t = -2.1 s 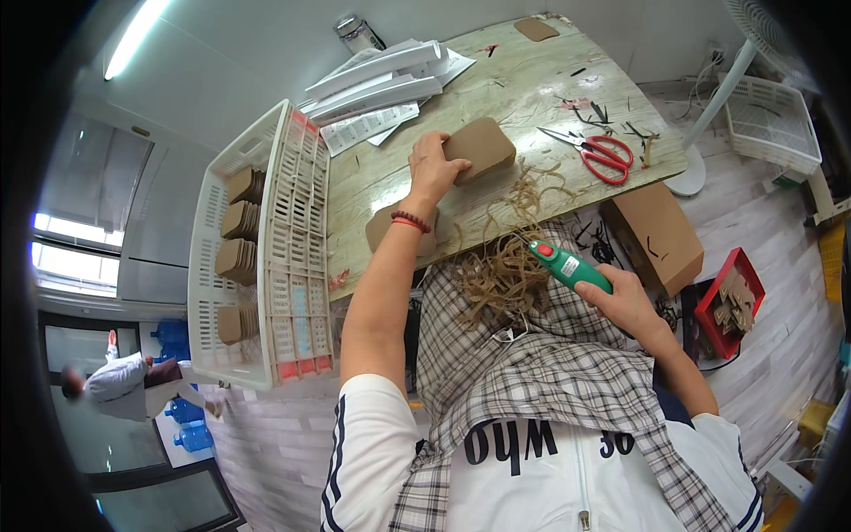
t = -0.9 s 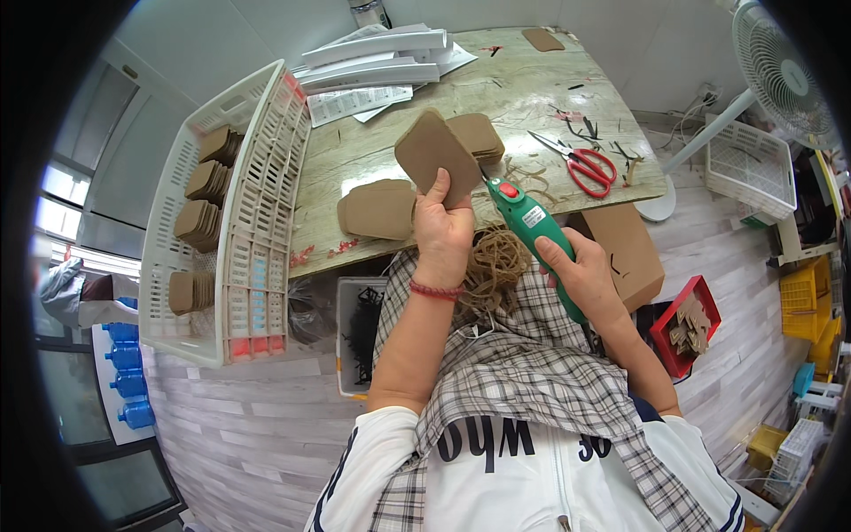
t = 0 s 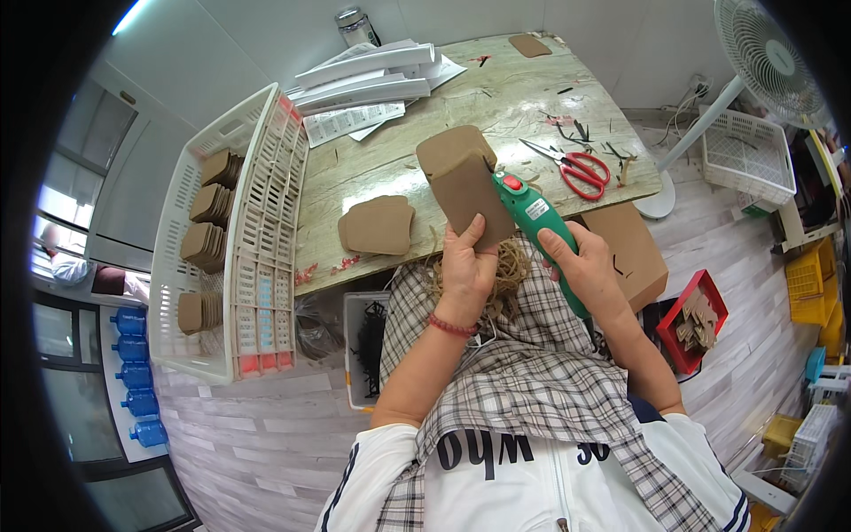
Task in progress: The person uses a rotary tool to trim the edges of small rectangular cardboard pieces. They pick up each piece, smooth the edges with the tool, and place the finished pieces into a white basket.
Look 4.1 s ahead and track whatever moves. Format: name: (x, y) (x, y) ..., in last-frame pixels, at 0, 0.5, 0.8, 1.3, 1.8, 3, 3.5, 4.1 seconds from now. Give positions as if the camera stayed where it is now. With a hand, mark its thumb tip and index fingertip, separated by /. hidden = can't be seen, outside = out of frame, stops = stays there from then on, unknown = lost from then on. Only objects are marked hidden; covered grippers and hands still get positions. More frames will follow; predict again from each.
green electric trimming tool: (537, 218) (539, 218) (553, 227) (563, 256) (549, 264) (540, 286) (533, 282) (551, 278)
brown rounded cardboard piece: (472, 199) (481, 207) (471, 213) (465, 229) (477, 256) (462, 274) (479, 290) (462, 267)
left hand: (478, 216)/(469, 198) (487, 223)/(475, 204) (475, 230)/(465, 209) (452, 243)/(454, 217) (466, 269)/(469, 240) (450, 262)/(448, 251) (474, 281)/(476, 265) (450, 249)/(446, 236)
right hand: (541, 233)/(544, 244) (544, 232)/(546, 245) (558, 238)/(559, 257) (571, 269)/(577, 282) (557, 280)/(563, 287) (549, 299)/(555, 304) (542, 294)/(546, 298) (560, 291)/(565, 296)

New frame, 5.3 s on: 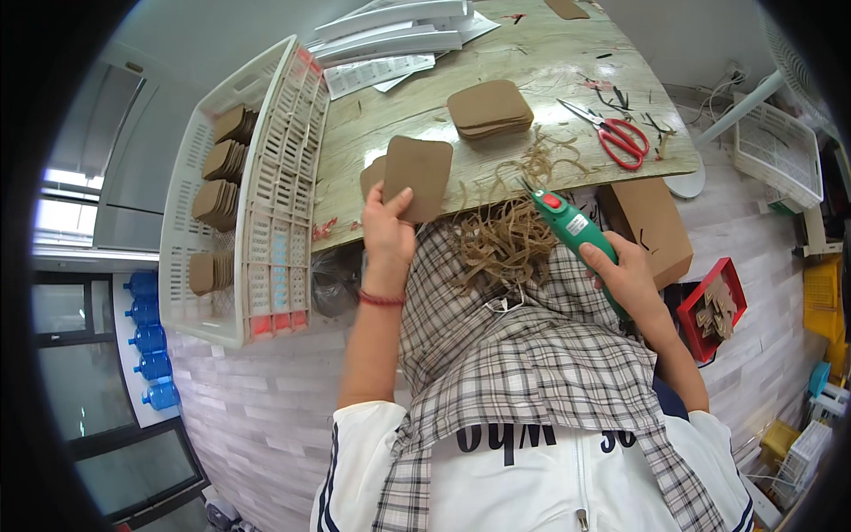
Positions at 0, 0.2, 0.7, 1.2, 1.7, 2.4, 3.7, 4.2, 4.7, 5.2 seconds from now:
green electric trimming tool: (577, 231) (582, 233) (577, 229) (590, 216) (575, 185) (581, 181) (598, 222) (593, 220) (590, 236) (583, 242)
brown rounded cardboard piece: (418, 178) (391, 180) (408, 171) stops
brown rounded cardboard piece: (488, 104) (488, 104) (488, 104) (480, 93) (460, 109) (495, 124) (503, 181) (520, 212) (482, 207) (494, 222)
left hand: (408, 190)/(396, 174) (382, 182)/(382, 164) (460, 113)/(448, 89) (470, 108)/(452, 100) (464, 121)/(454, 108) (505, 144)/(488, 121) (489, 198)/(494, 166) (500, 224)/(508, 196) (468, 190)/(461, 183) (485, 204)/(484, 191)
right hand: (584, 248)/(587, 256) (586, 248)/(589, 255) (582, 244)/(588, 251) (595, 231)/(596, 240) (579, 201)/(578, 215) (586, 195)/(584, 211) (605, 240)/(609, 245) (600, 240)/(604, 251) (600, 251)/(600, 264) (592, 259)/(595, 263)

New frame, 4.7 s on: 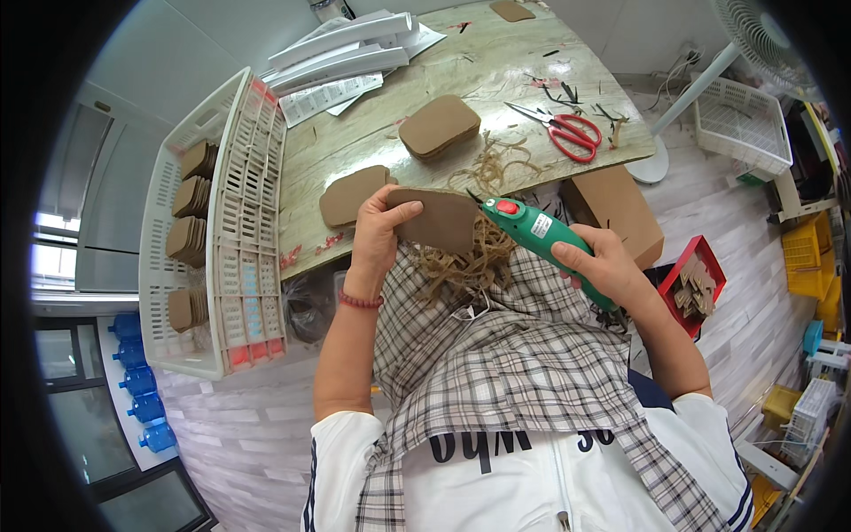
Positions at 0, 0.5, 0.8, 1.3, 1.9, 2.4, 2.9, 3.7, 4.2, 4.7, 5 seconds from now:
green electric trimming tool: (544, 234) (538, 241) (534, 241) (532, 216) (546, 231) (554, 235) (583, 226) (574, 232) (579, 228) (576, 230) (572, 216)
brown rounded cardboard piece: (435, 219) (448, 232) (462, 242) (441, 230) (354, 199) stops
bunch of brown trimming strips: (468, 263) (468, 263) (468, 263) (468, 263) (468, 263) (468, 263) (477, 255) (435, 284) (366, 318) stops
left hand: (420, 204)/(412, 198) (438, 216)/(436, 203) (455, 227)/(455, 214) (427, 212)/(429, 199) (399, 159)/(392, 138) (424, 178)/(424, 178) (511, 222)/(505, 179) (423, 292)/(414, 277) (339, 302)/(331, 291) (322, 276)/(323, 268) (399, 307)/(399, 302)
right hand: (554, 248)/(558, 260) (548, 257)/(554, 261) (544, 258)/(551, 260) (540, 232)/(545, 243) (554, 246)/(561, 255) (561, 248)/(566, 258) (587, 237)/(587, 250) (579, 240)/(581, 251) (583, 237)/(583, 245) (580, 239)/(581, 247) (577, 224)/(579, 237)

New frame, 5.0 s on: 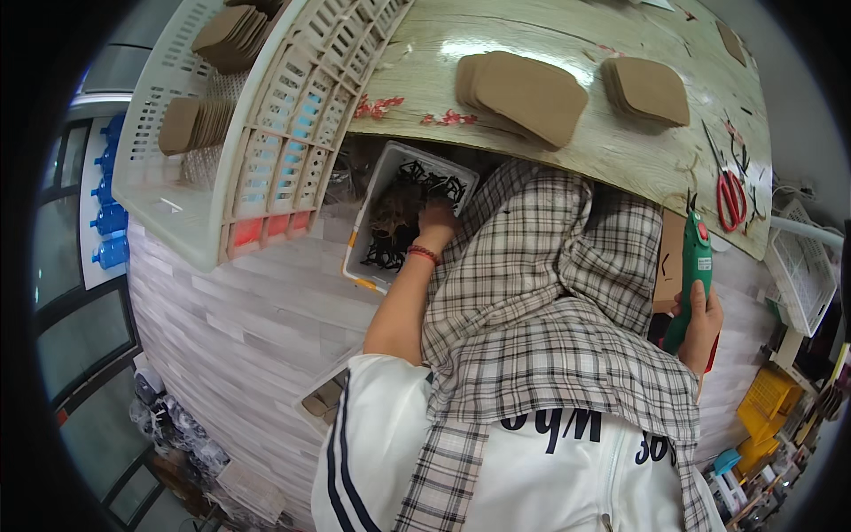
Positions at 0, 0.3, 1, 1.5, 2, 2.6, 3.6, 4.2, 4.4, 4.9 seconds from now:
green electric trimming tool: (697, 269) (694, 268) (673, 271) (696, 254) (713, 254) (722, 259) (725, 280) (700, 280) (697, 282) (687, 292)
brown rounded cardboard piece: (650, 89) (650, 89) (656, 94) (677, 74) (685, 101) (706, 140) (694, 193) (671, 237) (666, 246) (648, 227)
left hand: (450, 213)/(452, 207) (489, 197)/(488, 196) (631, 93)/(621, 57) (655, 76)/(642, 60) (667, 114)/(650, 77) (680, 150)/(670, 116) (648, 187)/(661, 155) (620, 225)/(642, 196) (613, 227)/(634, 204) (603, 180)/(601, 163)
right hand: (699, 282)/(687, 288) (694, 279)/(683, 285) (668, 287)/(667, 280) (694, 274)/(684, 272) (715, 278)/(699, 265) (724, 282)/(707, 270) (727, 300)/(712, 288) (701, 304)/(690, 295) (700, 304)/(686, 297) (692, 314)/(677, 305)

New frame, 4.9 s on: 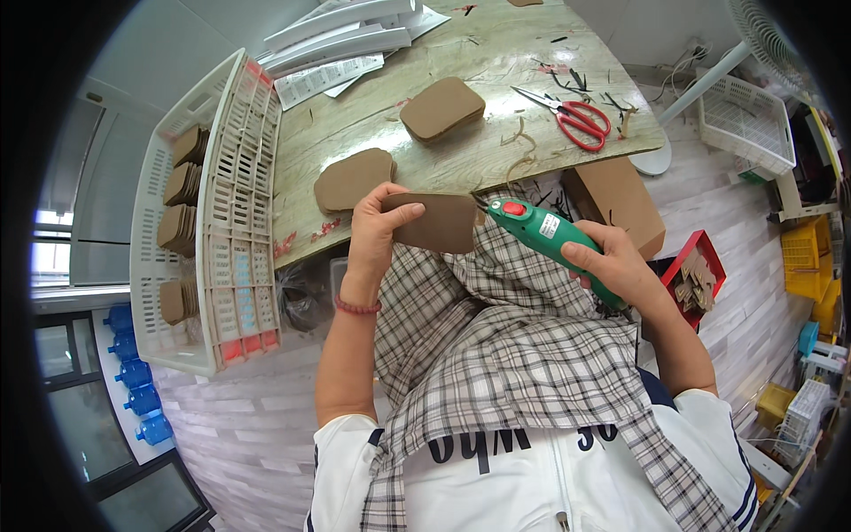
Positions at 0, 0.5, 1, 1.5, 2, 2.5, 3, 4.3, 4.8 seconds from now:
green electric trimming tool: (552, 234) (542, 246) (533, 247) (530, 223) (549, 221) (555, 215) (545, 201) (571, 209) (553, 228)
brown rounded cardboard piece: (431, 221) (435, 235) (457, 252) (391, 206) (351, 180) stops
brown rounded cardboard piece: (441, 106) (441, 106) (441, 106) (441, 106) (451, 100) (440, 92) (427, 119) (470, 176) (483, 222)
left hand: (420, 208)/(412, 198) (423, 218)/(418, 207) (451, 236)/(446, 223) (381, 193)/(377, 175) (425, 119)/(406, 99) (429, 115)/(413, 103) (433, 139)/(414, 124) (457, 197)/(450, 164) (465, 239)/(471, 204)
right hand: (562, 248)/(559, 251) (554, 261)/(553, 260) (545, 263)/(544, 257) (540, 238)/(538, 241) (560, 236)/(561, 242) (562, 230)/(561, 235) (549, 221)/(547, 221) (579, 225)/(575, 220) (563, 248)/(564, 234)

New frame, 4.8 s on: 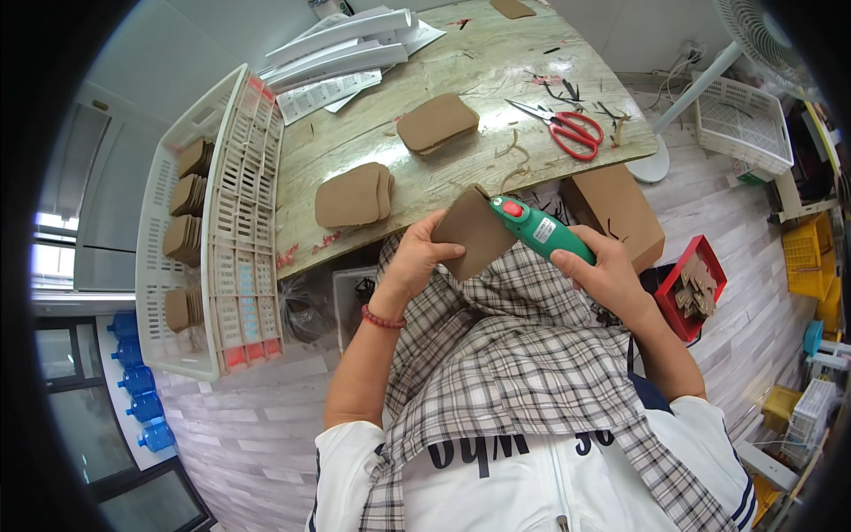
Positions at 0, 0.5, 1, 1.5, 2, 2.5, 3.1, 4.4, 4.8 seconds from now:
green electric trimming tool: (547, 237) (544, 245) (538, 256) (531, 261) (537, 240) (547, 239) (544, 207) (559, 184) (576, 220)
brown rounded cardboard piece: (475, 231) (433, 236) (438, 247) (462, 267) (377, 212) (347, 193) stops
brown rounded cardboard piece: (437, 121) (437, 121) (437, 121) (437, 121) (437, 121) (442, 118) (413, 112) (480, 167) (472, 181)
left hand: (461, 249)/(467, 215) (426, 232)/(416, 220) (429, 236)/(424, 226) (459, 260)/(455, 247) (369, 202)/(364, 181) (424, 131)/(406, 110) (416, 128)/(402, 117) (487, 186)/(476, 166) (461, 199)/(458, 174)
right hand: (556, 256)/(558, 243) (555, 260)/(554, 260) (550, 270)/(548, 266) (542, 277)/(541, 269) (545, 255)/(544, 258) (553, 255)/(551, 254) (550, 226)/(549, 227) (566, 203)/(562, 203) (583, 234)/(581, 235)

